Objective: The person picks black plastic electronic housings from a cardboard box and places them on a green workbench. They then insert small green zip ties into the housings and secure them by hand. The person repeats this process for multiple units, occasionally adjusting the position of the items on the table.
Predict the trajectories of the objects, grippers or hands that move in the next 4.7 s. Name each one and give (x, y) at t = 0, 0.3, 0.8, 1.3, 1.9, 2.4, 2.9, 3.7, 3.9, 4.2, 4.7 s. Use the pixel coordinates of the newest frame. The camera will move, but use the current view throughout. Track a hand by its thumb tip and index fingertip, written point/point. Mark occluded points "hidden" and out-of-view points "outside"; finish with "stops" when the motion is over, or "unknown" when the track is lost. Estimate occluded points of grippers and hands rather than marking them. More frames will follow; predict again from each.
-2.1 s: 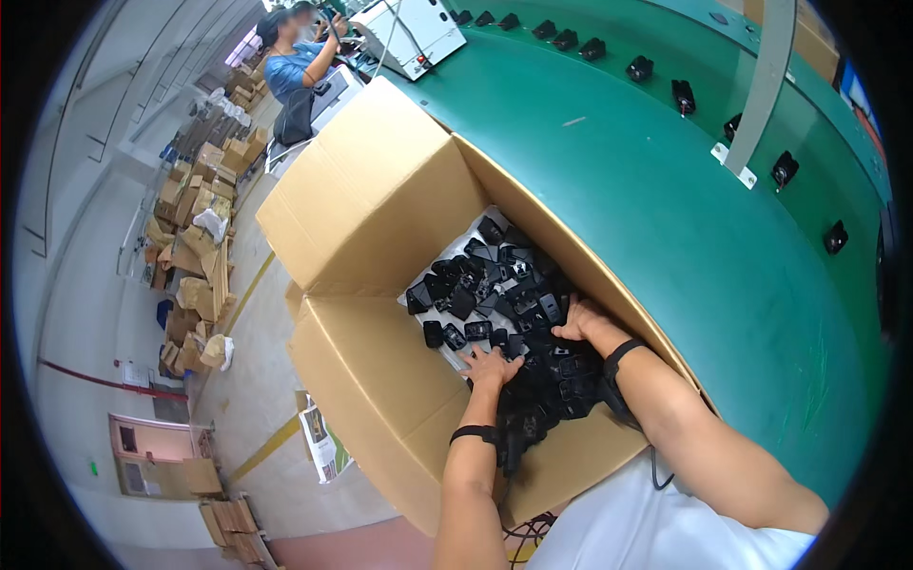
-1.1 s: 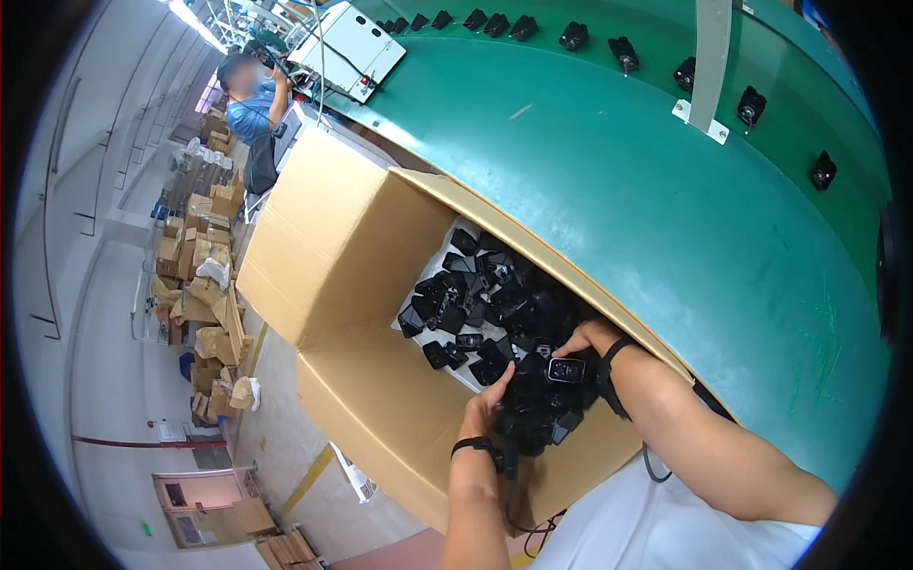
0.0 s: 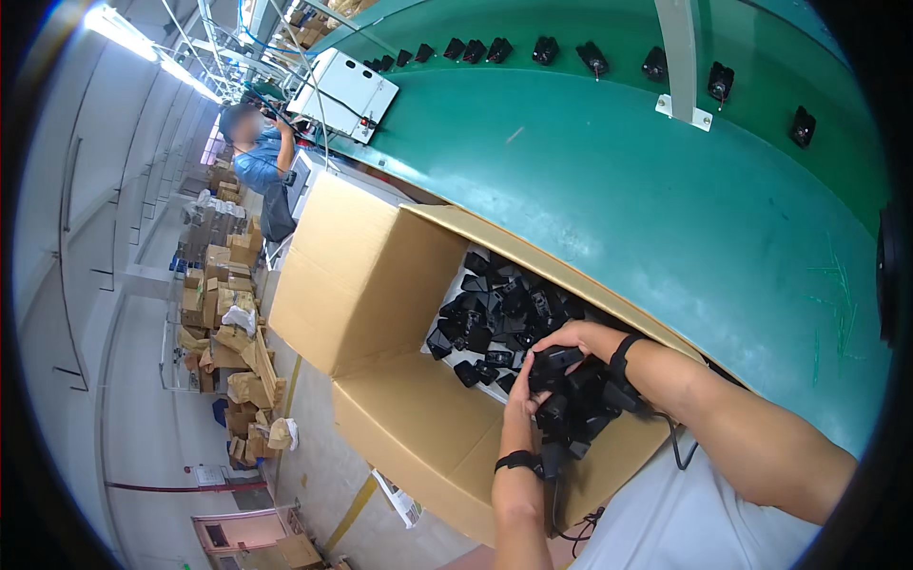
bunch of black plastic housings: (553, 370) (497, 343) (433, 226) (651, 171) (641, 187) stops
bunch of black plastic housings: hidden hidden hidden hidden hidden hidden hidden (572, 362) (575, 370) (583, 376) (584, 392)
left hand: (529, 352)/(542, 358) (470, 330)/(471, 333) (424, 251)/(407, 232) (647, 177)/(595, 130) (443, 229)/(437, 222) (507, 358)/(485, 357) (534, 380)/(497, 386) (552, 370)/(526, 381) (555, 379)/(527, 385) (559, 377)/(530, 386) (564, 396)/(561, 414)
right hand: (528, 351)/(539, 355) (471, 328)/(508, 302) (438, 256)/(471, 177) (659, 170)/(677, 127) (703, 175)/(701, 116) (512, 350)/(498, 329) (617, 368)/(617, 357) (570, 323)/(581, 293) (577, 346)/(593, 304) (587, 353)/(605, 325) (601, 368)/(621, 343)

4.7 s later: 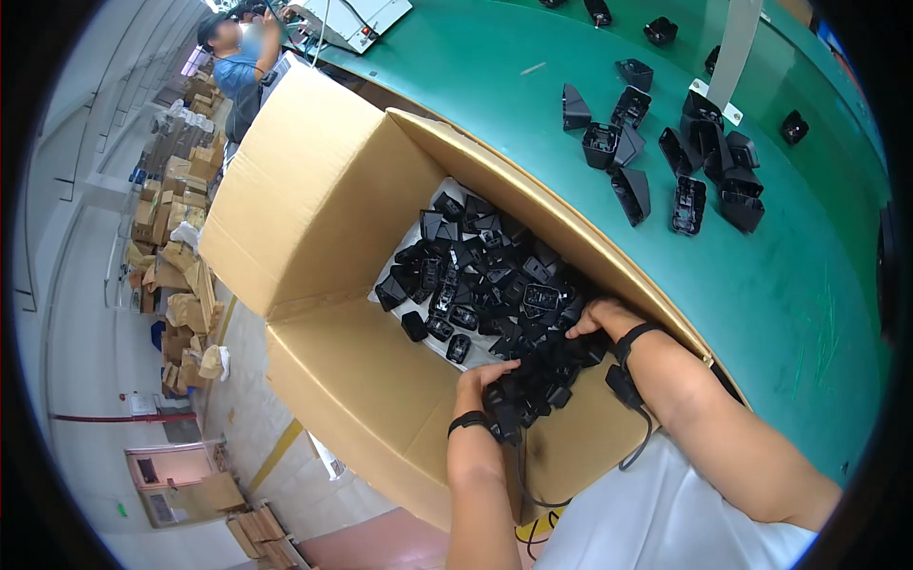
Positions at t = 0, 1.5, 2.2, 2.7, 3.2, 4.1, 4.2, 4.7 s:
bunch of black plastic housings: (542, 361) (556, 359) (452, 293) (416, 223) (395, 145) (613, 111) stops
left hand: (522, 360)/(512, 379) (526, 337)/(546, 349) (423, 277)/(442, 275) (372, 205)/(395, 205) (356, 130)/(381, 123) (525, 131)/(508, 97) (436, 136)/(433, 126) (495, 288)/(491, 294)
right hand: (566, 338)/(589, 317) (547, 331)/(565, 324) (452, 283)/(457, 246) (401, 213)/(420, 180) (388, 131)/(403, 98) (635, 120)/(641, 67) (635, 108)/(642, 58) (550, 346)/(557, 307)

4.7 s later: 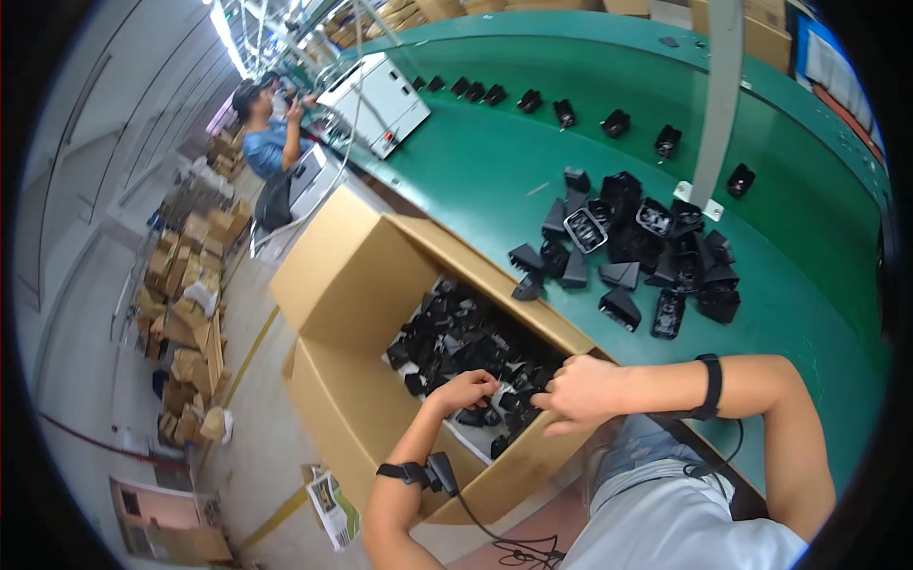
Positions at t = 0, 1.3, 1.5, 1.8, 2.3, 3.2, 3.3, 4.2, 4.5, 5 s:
bunch of black plastic housings: hidden hidden hidden (502, 402) (533, 412) (549, 442) (549, 442) (547, 427) (526, 409) (453, 369)
left hand: (501, 384)/(497, 389) (528, 370)/(501, 354) (534, 365)/(513, 357) (483, 397)/(459, 398) (522, 415)/(504, 417) (537, 429)/(535, 453) (535, 428)/(538, 451) (520, 407)/(536, 421) (498, 383)/(511, 394) (427, 343)/(437, 355)
right hand: (546, 433)/(553, 400) (479, 398)/(477, 378) (492, 348)/(494, 318) (500, 376)/(516, 341) (533, 407)/(557, 384) (549, 422)/(576, 402) (550, 422)/(577, 402) (528, 410)/(543, 417) (503, 390)/(516, 394) (435, 359)/(459, 337)

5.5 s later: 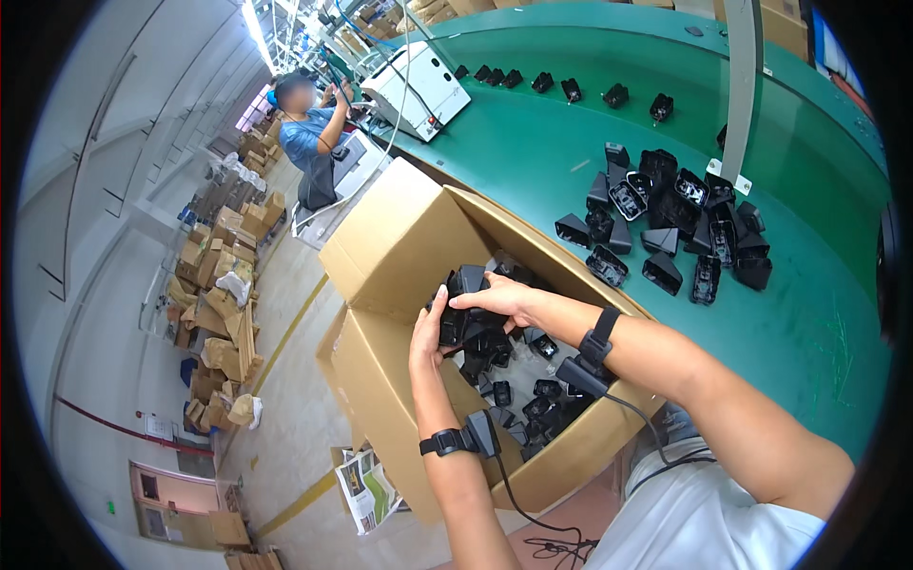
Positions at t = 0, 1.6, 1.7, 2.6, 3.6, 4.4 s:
bunch of black plastic housings: (474, 313) (727, 201) (729, 200) (752, 235) stops
black plastic housing: hidden hidden hidden (802, 181) (766, 179) (859, 316)
left hand: (440, 289)/(447, 299) (730, 205)/(682, 165) (731, 208)/(686, 167) (710, 222)/(707, 199) (768, 193)/(761, 146) (856, 333)/(861, 297)
right hand: (452, 305)/(471, 283) (754, 236)/(752, 183) (755, 241)/(756, 182) (709, 408)/(718, 369) unknown

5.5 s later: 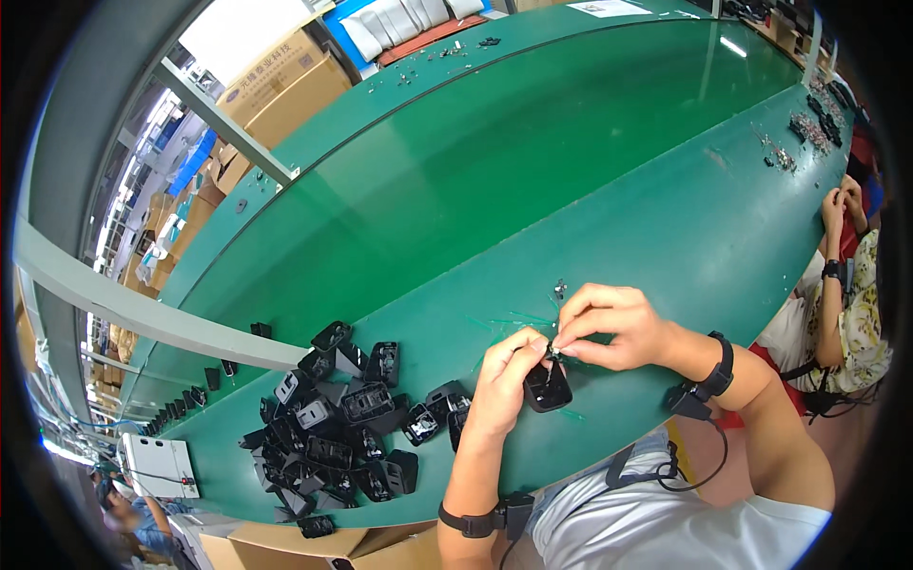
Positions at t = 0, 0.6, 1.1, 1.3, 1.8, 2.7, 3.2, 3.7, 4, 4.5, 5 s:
black plastic housing: (546, 385) (552, 383) (552, 369) (546, 366) (535, 371) (513, 380) (525, 353) (477, 398) (440, 248) (445, 236) (445, 236)
black plastic housing: (461, 429) (461, 429) (461, 429) (461, 429) (461, 429) (461, 429) (461, 429) (461, 429) (461, 429) (465, 424) (508, 395)
small wired component: (552, 352) (556, 381) (554, 377) (553, 380) (550, 386) hidden hidden hidden hidden hidden hidden
left hand: (538, 339)/(549, 360) (537, 341)/(544, 347) (531, 336)/(541, 339) (526, 341)/(515, 313) (530, 348)/(510, 310) (499, 333)/(485, 299) (518, 329)/(525, 319) (516, 323)/(506, 296) (487, 402)/(462, 389) (493, 440)/(469, 435) (538, 408)/(492, 384)
right hand: (565, 346)/(559, 339) (564, 382)/(568, 373) (559, 382)/(565, 370) (556, 390)/(556, 381) (566, 385)/(564, 379) (557, 405)/(548, 384) (576, 332)/(550, 346) (568, 333)/(548, 331) (489, 250)/(485, 232) (532, 265)/(518, 247) (560, 298)/(546, 286)

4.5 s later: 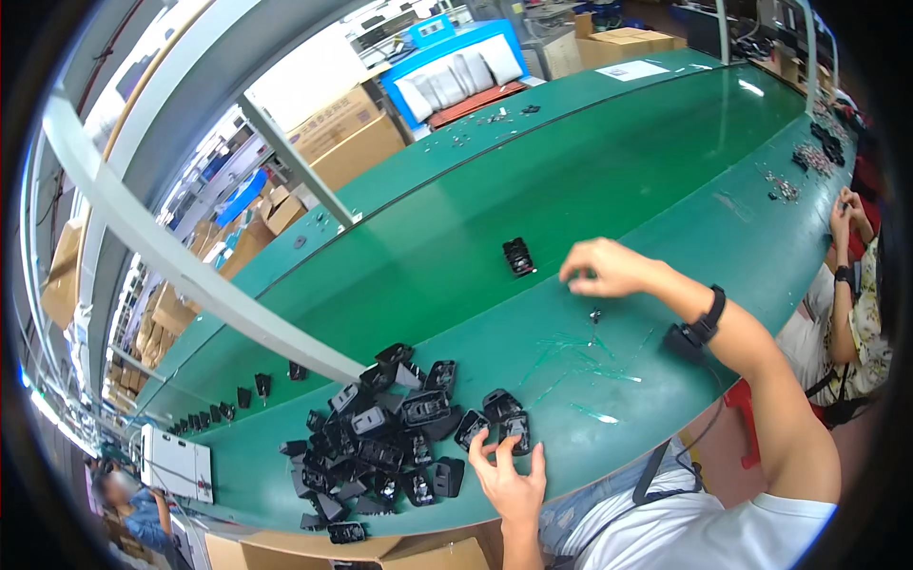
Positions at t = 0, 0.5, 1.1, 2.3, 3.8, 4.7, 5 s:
black plastic housing: (514, 432) (559, 392) (577, 365) (586, 379) (593, 381) (595, 366) (593, 366)
small wired component: (595, 315) (599, 315) (597, 333) (608, 377) (601, 377) (610, 372) hidden
left hand: (538, 448)/(517, 440) (583, 404)/(545, 380) (596, 385)/(579, 346) (580, 404)/(590, 354) (584, 405)/(588, 348) (573, 369)/(591, 347) (577, 364)/(582, 345)
right hand: (577, 293)/(565, 279) (600, 319)/(588, 310) (610, 343)/(607, 334) (608, 378)/(606, 371) (610, 381)/(601, 372) (612, 379)/(594, 361) (615, 382)/(599, 344)

